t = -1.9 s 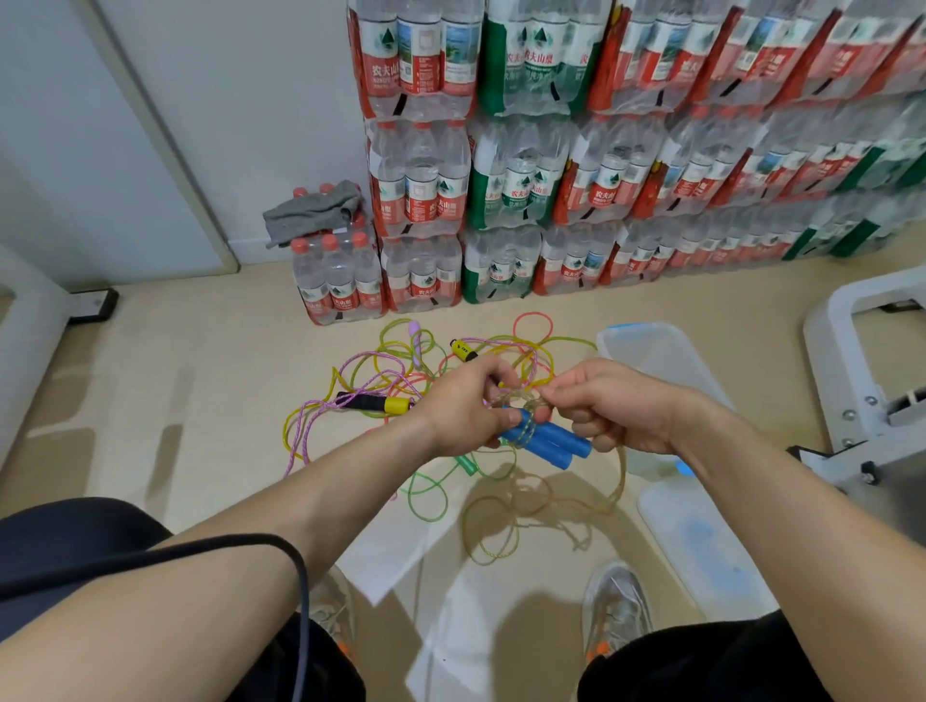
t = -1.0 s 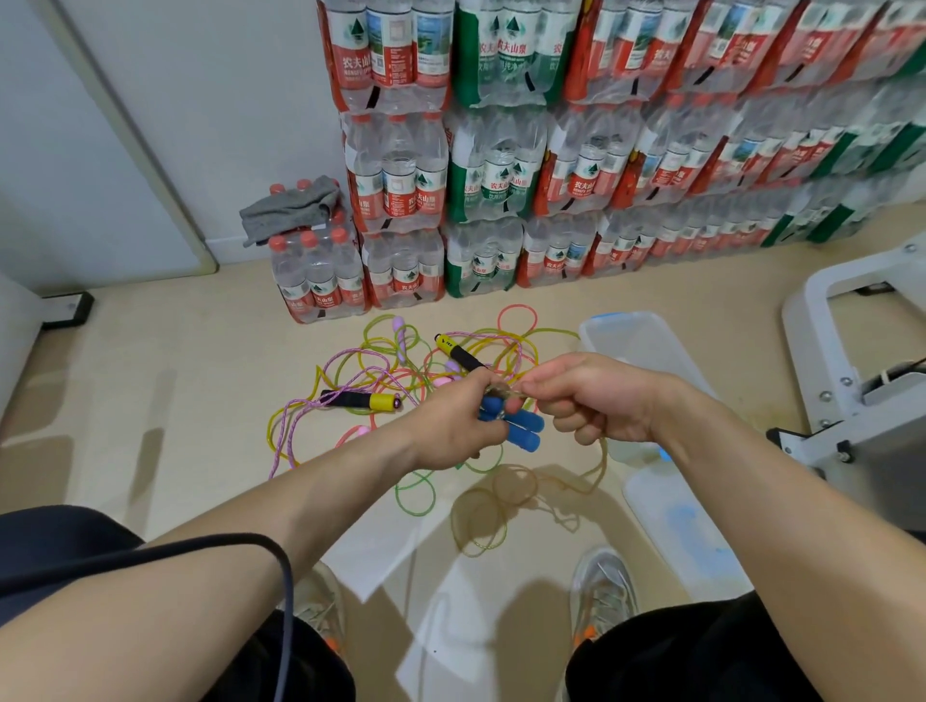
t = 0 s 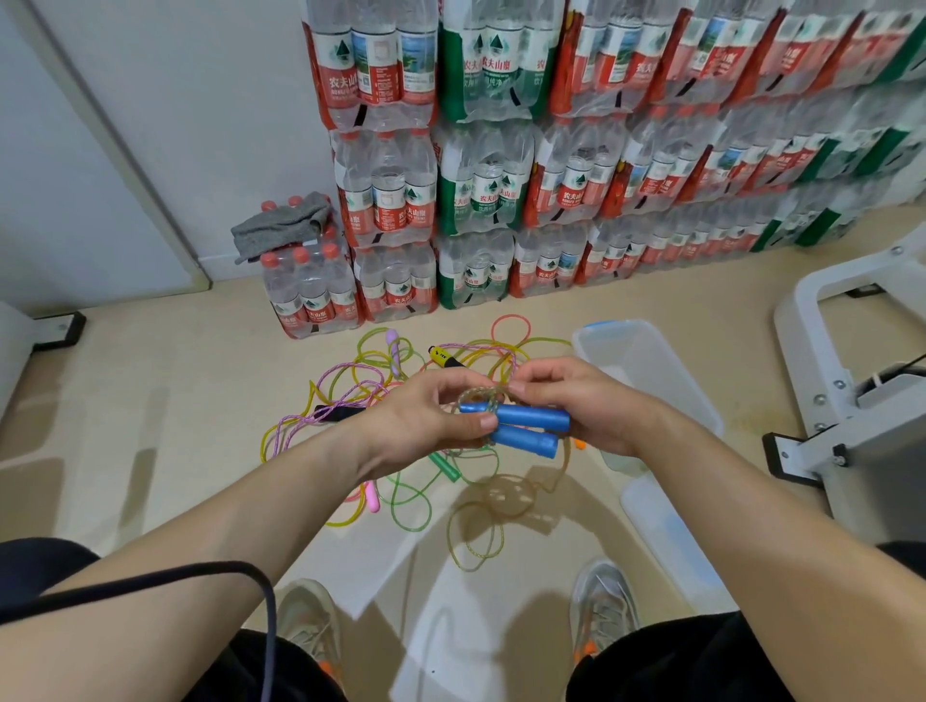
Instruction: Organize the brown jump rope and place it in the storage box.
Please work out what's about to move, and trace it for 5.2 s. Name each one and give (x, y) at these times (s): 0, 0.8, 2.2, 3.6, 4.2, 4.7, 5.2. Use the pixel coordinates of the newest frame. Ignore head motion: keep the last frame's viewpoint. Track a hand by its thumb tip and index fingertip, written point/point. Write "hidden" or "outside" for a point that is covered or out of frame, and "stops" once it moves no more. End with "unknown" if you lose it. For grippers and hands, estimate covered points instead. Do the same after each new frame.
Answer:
brown jump rope with blue handles: (509, 426) (456, 361) (501, 356) (492, 344) (455, 348) (490, 396) (492, 377)
left hand: (493, 424)/(497, 402) (450, 358)/(435, 345) (486, 369)/(489, 345) (475, 357)/(475, 329) (451, 348)/(431, 328) (483, 403)/(484, 367) (475, 391)/(492, 357)
right hand: (505, 391)/(511, 398) (466, 404)/(457, 412) (505, 384)/(504, 395) (506, 355)/(509, 379) (474, 388)/(492, 413) (502, 387)/(502, 375) (500, 353)/(512, 376)

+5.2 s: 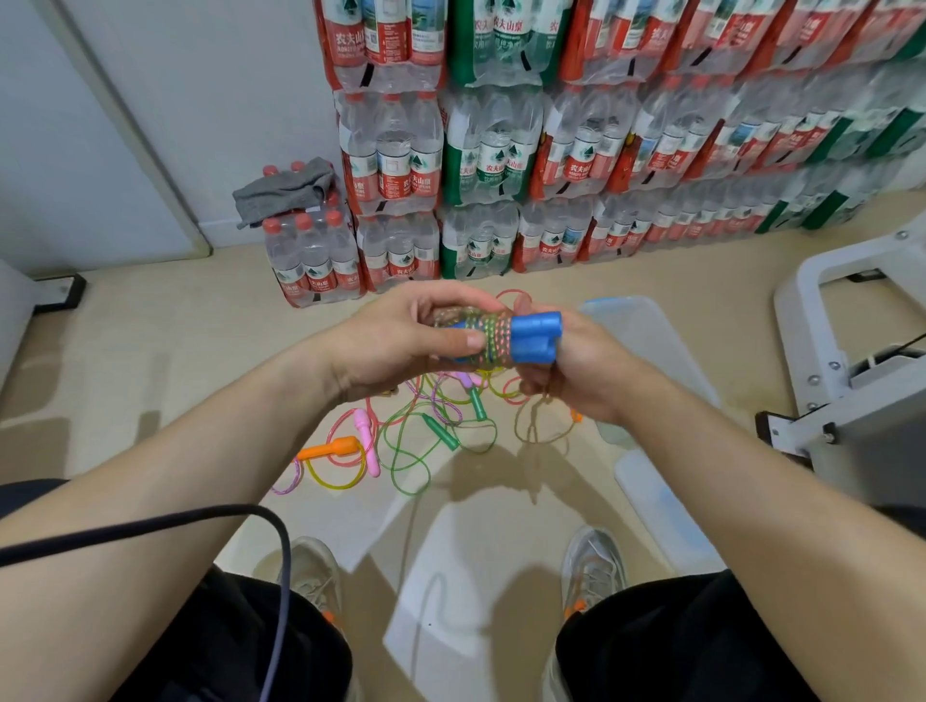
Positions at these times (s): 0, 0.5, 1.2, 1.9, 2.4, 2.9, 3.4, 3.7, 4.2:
brown jump rope with blue handles: (498, 339) (469, 317) (514, 384) (493, 321) (471, 334) (483, 346) (494, 356) (517, 378) (497, 321)
left hand: (480, 350)/(498, 319) (457, 321)/(455, 303) (499, 386)/(516, 358) (474, 322)/(473, 308) (463, 328)/(445, 307) (474, 342)/(460, 319) (489, 355)/(483, 326) (493, 377)/(505, 345) (475, 322)/(479, 299)
right hand: (505, 316)/(517, 338) (473, 358)/(475, 398) (506, 357)/(524, 345) (499, 355)/(501, 376) (474, 372)/(504, 399) (510, 359)/(520, 375) (506, 346)/(513, 356) (517, 334)/(529, 338) (522, 320)/(521, 333)

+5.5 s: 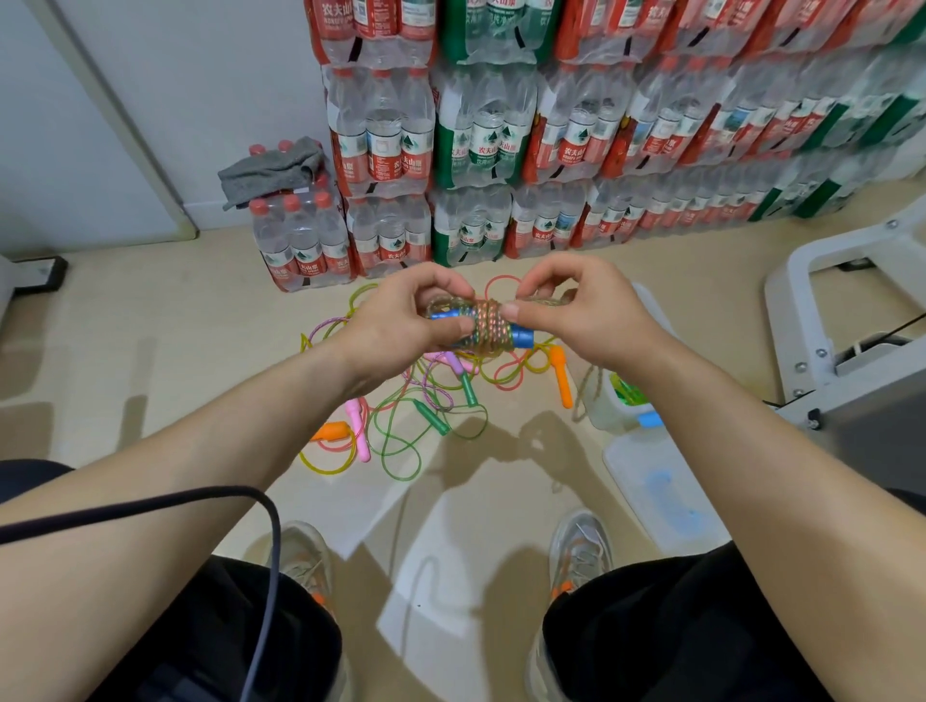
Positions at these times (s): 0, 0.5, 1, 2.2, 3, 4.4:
brown jump rope with blue handles: (486, 327) (481, 332) (471, 330) (458, 315) (462, 288) (453, 295)
left hand: (467, 329)/(468, 301) (486, 308)/(472, 296) (487, 323)/(478, 308) (469, 293)/(491, 283) (445, 293)/(441, 285) (445, 275)/(439, 295)
right hand: (503, 309)/(518, 299) (493, 296)/(509, 292) (492, 292)/(497, 294) (492, 301)/(498, 320) (499, 325)/(473, 319) (450, 318)/(454, 320)

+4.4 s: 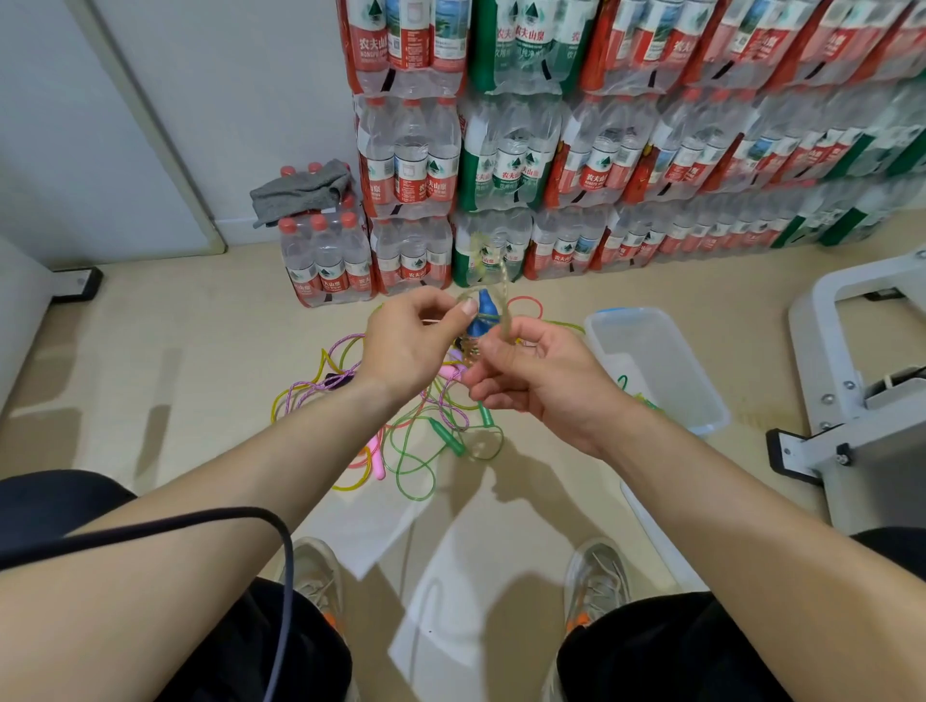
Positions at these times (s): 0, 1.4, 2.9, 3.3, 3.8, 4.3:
brown jump rope with blue handles: (480, 321) (500, 369) (501, 388) (502, 376) (504, 366) (507, 369)
left hand: (472, 301)/(465, 319) (487, 331)/(483, 330) (496, 345)/(502, 350) (482, 343)/(497, 338) (489, 334)/(509, 341) (483, 334)/(502, 339)
right hand: (477, 345)/(481, 347) (512, 301)/(513, 307) (501, 345)/(494, 323) (503, 336)/(490, 312) (504, 321)/(490, 304) (510, 326)/(494, 313)

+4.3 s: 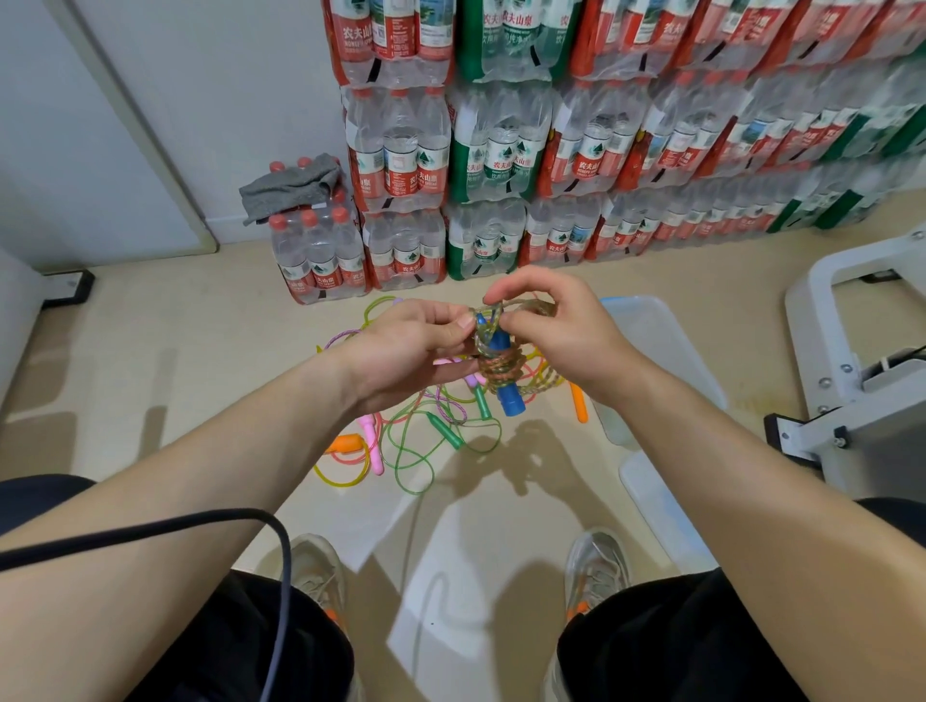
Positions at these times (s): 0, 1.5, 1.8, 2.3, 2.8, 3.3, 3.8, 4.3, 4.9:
brown jump rope with blue handles: (499, 360) (507, 372) (505, 381) (488, 384) (476, 402) (449, 204) (550, 309) (616, 387) (662, 367)
left hand: (474, 326)/(493, 330) (419, 299)/(421, 293) (417, 303)/(417, 298) (406, 270)/(409, 249) (462, 270)/(473, 259) (425, 239)/(425, 209) (546, 263)/(554, 247) (565, 271)/(571, 267) (621, 331)/(629, 332)
right hand: (500, 317)/(484, 303) (486, 326)/(472, 344) (499, 306)/(473, 345) (491, 335)/(491, 377) (467, 344)/(439, 369) (471, 420)/(463, 435) (497, 351)/(545, 297) (578, 371)/(585, 343) (652, 374)/(667, 361)

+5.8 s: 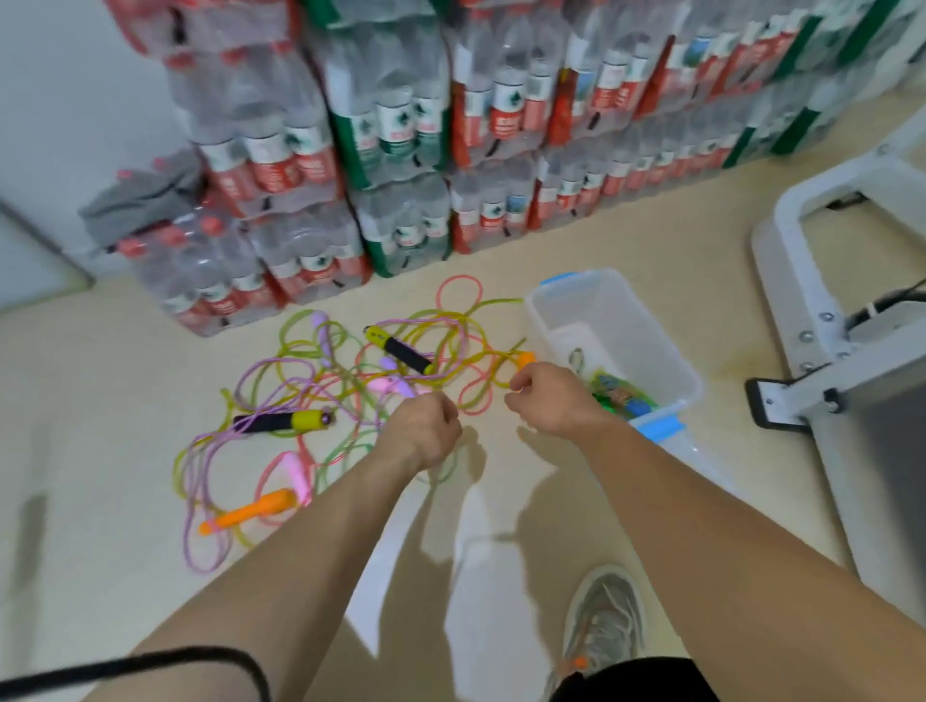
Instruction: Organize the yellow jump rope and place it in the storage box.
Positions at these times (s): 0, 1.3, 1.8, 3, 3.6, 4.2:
yellow jump rope with orange handles: (263, 507) (249, 476) (18, 467) (35, 389) (171, 463) (116, 366)
left hand: (453, 421)/(455, 421) (255, 497)/(259, 482) (53, 425)/outside outside (240, 444)/(248, 428) (126, 318)/(143, 323)
right hand: (508, 402)/(508, 394) (261, 510)/(264, 491) (185, 458)/(212, 466) (302, 450)/(314, 462) (197, 255)/(198, 286) (281, 485)/(272, 478)

